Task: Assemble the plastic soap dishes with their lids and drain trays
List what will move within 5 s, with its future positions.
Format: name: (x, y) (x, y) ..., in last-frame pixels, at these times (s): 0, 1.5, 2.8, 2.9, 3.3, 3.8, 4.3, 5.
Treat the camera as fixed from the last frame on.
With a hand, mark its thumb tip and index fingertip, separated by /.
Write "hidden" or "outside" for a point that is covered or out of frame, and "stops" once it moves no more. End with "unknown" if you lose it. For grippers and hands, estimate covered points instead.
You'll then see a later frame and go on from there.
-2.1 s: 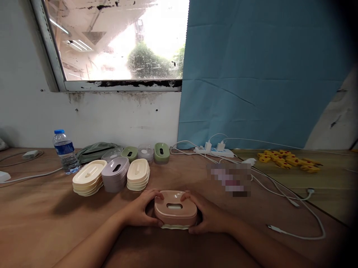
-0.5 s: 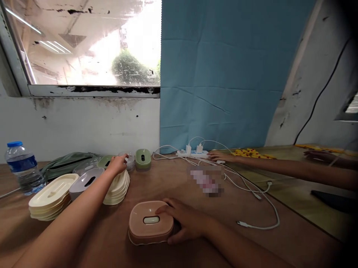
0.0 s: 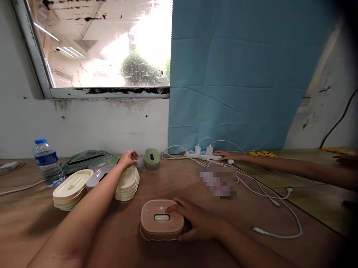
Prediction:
clear lid with sticker: (138, 161) (158, 198) (162, 215) (162, 215) (163, 215) (163, 215) (161, 215) (161, 212)
left hand: (138, 161)/(137, 157) (139, 196)/(134, 195) (152, 236)/(155, 207) (152, 237)/(156, 209) (150, 247)/(162, 212) (151, 245)/(163, 214) (148, 246)/(155, 198) (153, 242)/(155, 199)
right hand: (184, 246)/(167, 212) (177, 210)/(172, 193) (176, 229)/(175, 207) (177, 232)/(175, 209) (179, 238)/(170, 208) (179, 238)/(168, 206) (178, 235)/(170, 210) (177, 233)/(169, 209)

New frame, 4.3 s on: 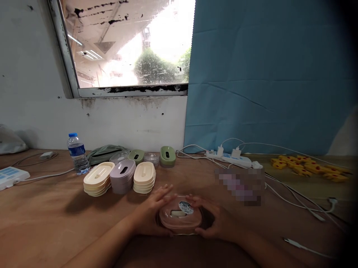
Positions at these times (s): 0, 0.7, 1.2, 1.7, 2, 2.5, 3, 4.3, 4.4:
pink soap dish body: (180, 217) (181, 214) (182, 215) (182, 215) (183, 215) (193, 173) (196, 162) stops
clear lid with sticker: (181, 211) (182, 209) (183, 209) (183, 210) (183, 210) (194, 170) (197, 160) stops
left hand: (169, 239)/(175, 194) (174, 235)/(174, 195) (174, 236)/(174, 196) (174, 228)/(166, 186) (173, 229)/(168, 190) (167, 205)/(166, 198) (164, 207)/(166, 208) stops
right hand: (199, 233)/(190, 208) (197, 231)/(189, 207) (197, 235)/(189, 203) (197, 238)/(187, 196) (200, 241)/(188, 196) (193, 181)/(204, 169) (191, 166)/(205, 161) (166, 168)/(173, 155) (164, 167)/(171, 156)

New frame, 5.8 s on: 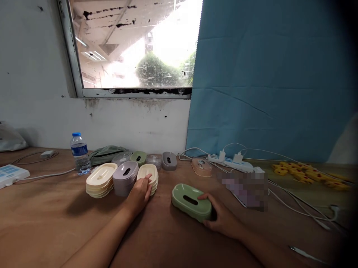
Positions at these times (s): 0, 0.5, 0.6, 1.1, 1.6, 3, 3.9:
green soap dish body: (191, 202) (199, 198) (207, 188) (204, 200) (190, 210) (187, 217) (189, 218)
cream drain tray: (147, 173) (152, 170) (158, 176) (187, 219) (186, 230) (185, 235) (185, 238)
left hand: (151, 186)/(153, 175) (154, 190)/(158, 191) (159, 197)/(163, 199) (166, 224)/(170, 227) (171, 229)/(171, 193) (169, 242)/(175, 204) (154, 161)/(161, 157)
right hand: (206, 220)/(200, 200) (206, 213)/(210, 202) (210, 203)/(216, 196) (213, 221)/(213, 200) (203, 229)/(202, 194) (204, 244)/(194, 203) (207, 244)/(195, 203)

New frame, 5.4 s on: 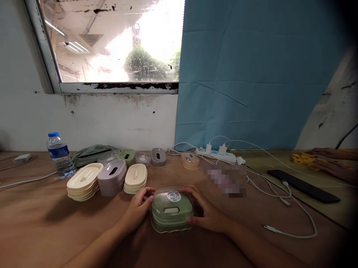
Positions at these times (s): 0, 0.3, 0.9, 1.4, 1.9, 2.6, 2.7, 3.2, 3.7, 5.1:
green soap dish body: (172, 214) (172, 215) (172, 214) (172, 213) (172, 214) (178, 188) (185, 172) (189, 153) stops
clear lid with sticker: (171, 204) (171, 207) (172, 207) (172, 207) (172, 207) (179, 184) (187, 168) (190, 150) stops
left hand: (154, 195)/(156, 192) (155, 198)/(158, 195) (163, 222)/(163, 196) (163, 226)/(163, 200) (162, 239)/(160, 197) (163, 210)/(149, 187) (161, 206)/(148, 189) (157, 204)/(148, 190) (156, 204)/(148, 191) (155, 206)/(155, 201)
right hand: (188, 221)/(181, 192) (188, 226)/(178, 194) (189, 230)/(180, 199) (190, 231)/(181, 200) (189, 231)/(181, 200) (186, 205)/(191, 183) (186, 185)/(196, 171) (185, 156)/(196, 150) (184, 160)/(195, 150) (160, 163)/(159, 160)

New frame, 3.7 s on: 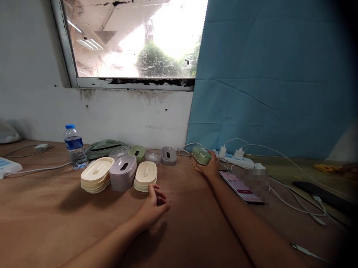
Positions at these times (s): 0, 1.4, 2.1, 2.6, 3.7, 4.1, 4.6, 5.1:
gray soap dish body: (168, 155) (168, 155) (169, 154) (169, 154) (172, 154) (180, 153) (187, 165) (190, 164)
gray soap dish body: hidden hidden hidden hidden (167, 157) (175, 155) (179, 166) (179, 171)
left hand: (168, 205)/(160, 190) (167, 207)/(167, 202) (166, 207)/(167, 201) (167, 207)/(168, 201) (167, 210)/(169, 203) (175, 192)/(175, 184) (180, 169)/(183, 165) (168, 166)/(185, 171)
right hand: (196, 162)/(209, 152) (170, 162)/(170, 160) (171, 161)/(170, 159) (173, 158)/(171, 157) (169, 161)/(176, 157) (179, 162)/(183, 158) (185, 175)/(188, 171) unknown

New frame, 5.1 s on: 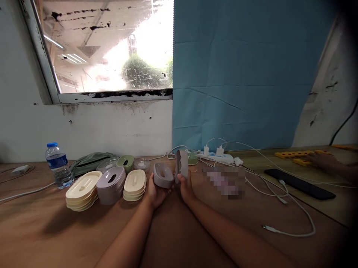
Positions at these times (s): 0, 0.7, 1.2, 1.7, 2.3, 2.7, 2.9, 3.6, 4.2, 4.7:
gray soap dish body: (173, 168) (177, 166) (164, 163) (172, 169) (189, 189) (194, 184) (185, 189) (180, 217) (177, 220) (171, 223)
gray soap dish body: (163, 176) (161, 172) (157, 165) stops
cream drain tray: (135, 181) (135, 181) (135, 181) (135, 180) (138, 178) (166, 198) (183, 223) (180, 239) (179, 239) (174, 243)
left hand: (154, 172)/(170, 174) (158, 178)/(159, 179) (171, 191)/(169, 185) (139, 194)/(142, 184) (141, 189)/(142, 185) (161, 214)/(164, 211) (161, 234)/(169, 228) (168, 254)/(163, 201) (163, 246)/(167, 208) (162, 254)/(170, 213)

